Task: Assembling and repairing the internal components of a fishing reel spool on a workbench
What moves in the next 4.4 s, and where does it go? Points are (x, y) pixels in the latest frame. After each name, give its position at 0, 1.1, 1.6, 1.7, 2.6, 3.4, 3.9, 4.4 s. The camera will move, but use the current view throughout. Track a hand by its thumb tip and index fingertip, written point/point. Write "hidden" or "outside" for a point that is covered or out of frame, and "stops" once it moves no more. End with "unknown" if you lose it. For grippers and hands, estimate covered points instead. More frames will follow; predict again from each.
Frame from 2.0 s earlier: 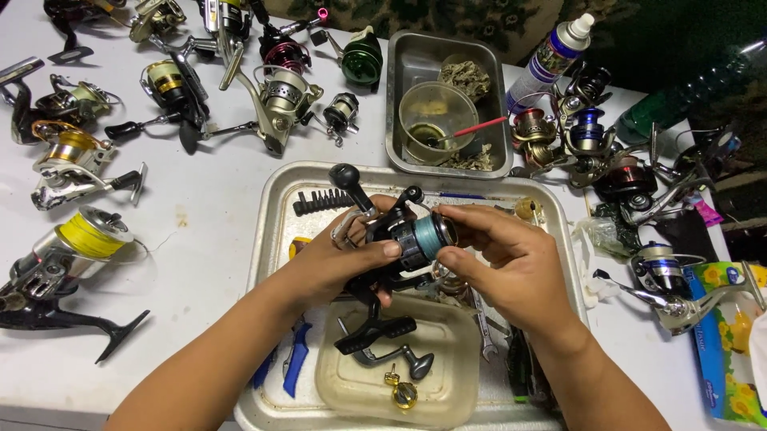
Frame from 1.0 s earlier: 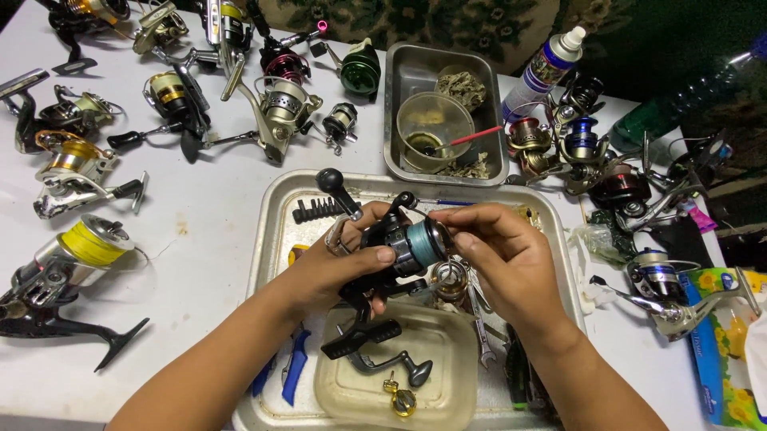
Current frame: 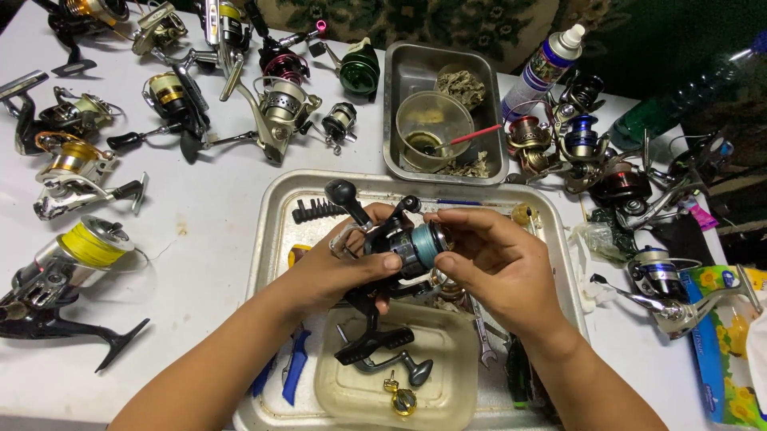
black spinning reel body: (378, 259) (327, 214) (300, 201) (294, 198) (247, 156) (245, 156) (243, 158) (242, 171)
blue spool with teal line: (423, 245) (464, 213) (456, 215) (455, 214) (450, 218) (432, 279) (433, 281) (433, 290)
left hand: (402, 258)/(415, 229) (317, 188)/(343, 173) (282, 167)/(312, 158) (275, 163)/(305, 153) (231, 137)/(210, 127) (232, 142)/(206, 133) (242, 163)/(203, 141) (218, 177)/(165, 148)
right hand: (437, 261)/(443, 213) (482, 194)/(448, 199) (470, 203)/(437, 205) (471, 204)/(437, 202) (462, 210)/(435, 217) (426, 248)/(404, 274) (425, 249)/(405, 272) (417, 258)/(404, 286)

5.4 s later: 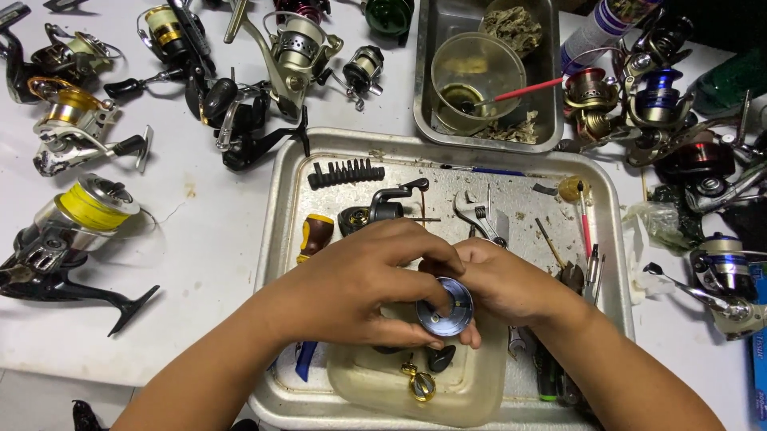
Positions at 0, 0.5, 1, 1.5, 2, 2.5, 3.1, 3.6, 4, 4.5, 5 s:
blue spool with teal line: (445, 306) (444, 308) (444, 309) (448, 262) (439, 253) (437, 257) (437, 259) (435, 261) (433, 260) stops
left hand: (442, 340)/(442, 306) (445, 338)/(439, 302) (439, 336)/(443, 307) (426, 289)/(433, 220) (411, 278)/(427, 212) (407, 277)/(427, 216) (407, 276)/(428, 224) (418, 282)/(429, 252) (415, 279)/(422, 255) (414, 277)/(419, 256) (412, 277)/(414, 261)
right hand: (426, 269)/(436, 315) (424, 273)/(436, 311) (421, 276)/(432, 310) (449, 232)/(426, 243) (449, 231)/(421, 239) (450, 232)/(425, 236) (449, 231)/(430, 244) (446, 231)/(427, 242) (446, 231)/(426, 240) (443, 232)/(419, 242) (441, 232)/(417, 243)

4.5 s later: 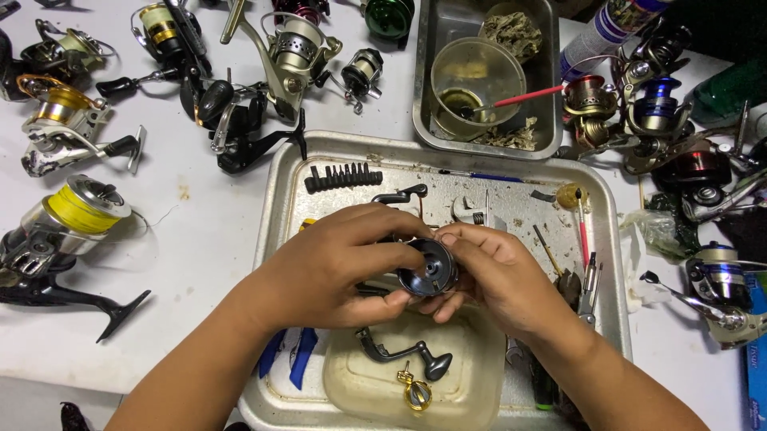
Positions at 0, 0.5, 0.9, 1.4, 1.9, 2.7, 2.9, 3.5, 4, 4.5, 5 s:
blue spool with teal line: (427, 267) (427, 267) (427, 266) (433, 270) (433, 275) (431, 276) (429, 275) (410, 252) (418, 251) (423, 256) (424, 255)
small black drag knob: hidden hidden hidden hidden hidden hidden hidden (490, 195) (540, 252) (519, 277) hidden
left hand: (412, 288)/(418, 267) (410, 288)/(413, 271) (413, 289)/(419, 271) (416, 298)/(418, 250) (415, 300)/(418, 252) (410, 298)/(412, 254) (408, 298)/(411, 255) (394, 282)/(416, 209) (401, 282)/(435, 218) (413, 286)/(435, 228) (412, 282)/(439, 230)
right hand: (442, 240)/(417, 250) (440, 240)/(415, 250) (441, 240)/(418, 254) (442, 240)/(416, 258) (441, 241)/(421, 260) (449, 235)/(428, 233) (449, 232)/(427, 227) (489, 220)/(488, 177) (532, 272)/(538, 246) (515, 298)/(521, 265) (479, 286)/(474, 230)

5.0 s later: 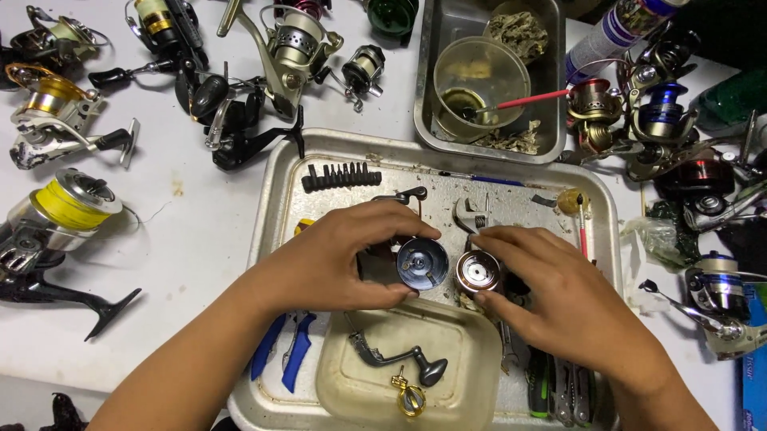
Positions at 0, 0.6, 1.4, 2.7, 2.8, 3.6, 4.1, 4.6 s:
silver and copper spool: (478, 272) (496, 252) (518, 243) (494, 260) (492, 263) (486, 269) stops
right hand: (477, 295)/(473, 237) (494, 277)/(491, 223) (549, 231)/(505, 214) (520, 250)/(477, 243) (518, 254)/(478, 246) (511, 258)/(471, 251) stops

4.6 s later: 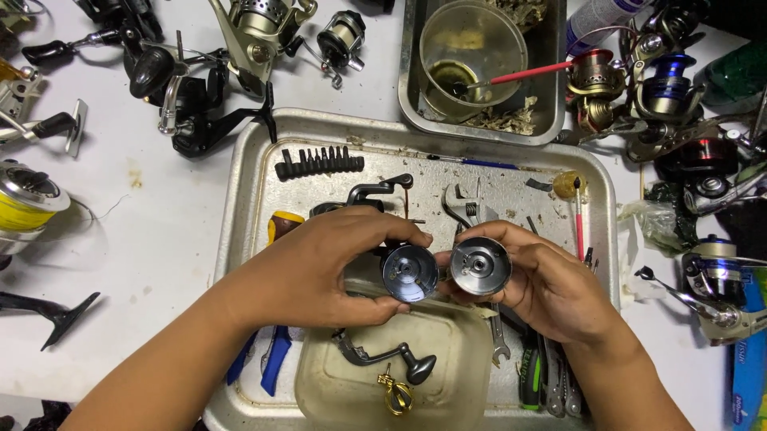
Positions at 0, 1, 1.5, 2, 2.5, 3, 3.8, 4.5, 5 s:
blue spool with teal line: (410, 273) (402, 268) (398, 326) (416, 353) (408, 325) stops
silver and copper spool: (479, 266) (485, 263) (512, 244) (527, 244) (519, 246) (504, 256) (490, 261) (466, 248) (455, 208)
left hand: (392, 306)/(425, 244) (398, 303)/(426, 236) (399, 370)/(420, 301) (405, 376)/(433, 325) (425, 371)/(440, 311) (498, 220)/(508, 184) (468, 244)/(510, 193) (456, 240)/(514, 213) (444, 205)/(508, 166)
right hand: (506, 249)/(464, 244) (469, 300)/(469, 234) (483, 279)/(502, 210) (493, 278)/(519, 205) (485, 283)/(509, 206) (472, 290)/(498, 211) (456, 305)/(497, 214) (586, 259)/(591, 248) (537, 264)/(530, 232)

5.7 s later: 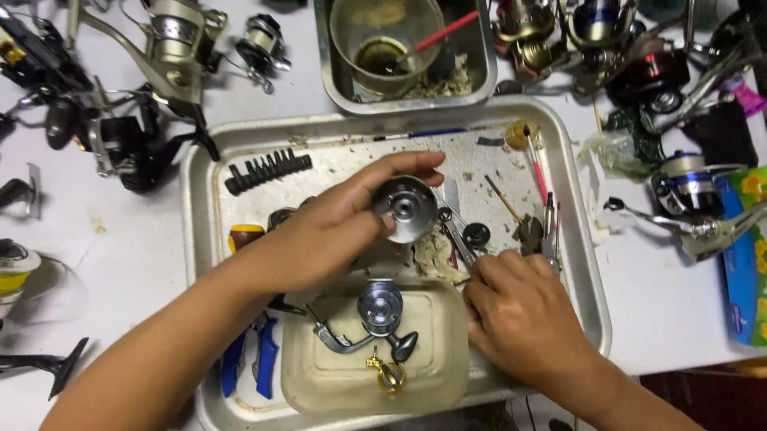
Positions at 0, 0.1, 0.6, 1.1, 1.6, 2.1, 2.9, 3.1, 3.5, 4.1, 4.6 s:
silver and copper spool: (404, 210) (405, 209) (418, 237) (423, 252) (409, 251) stops
thin brass pick: (512, 287) (515, 284) (542, 260) (462, 255) (446, 261) (438, 264) (436, 262) hidden hidden hidden hidden
left hand: (387, 218)/(437, 159) (387, 218)/(438, 159) (397, 251)/(451, 191) (409, 268)/(454, 213) (395, 243)/(444, 204) (400, 239)/(440, 192) (395, 241)/(439, 187) stops
right hand: (465, 317)/(472, 295) (466, 314)/(477, 296) (560, 269)/(550, 254) (445, 262)/(448, 250) (424, 262)/(430, 252) (420, 266)/(421, 258) (421, 257)/(420, 256) (425, 265)/(419, 258) (423, 270)/(422, 256) (424, 270)/(424, 259) (419, 262)/(424, 258)

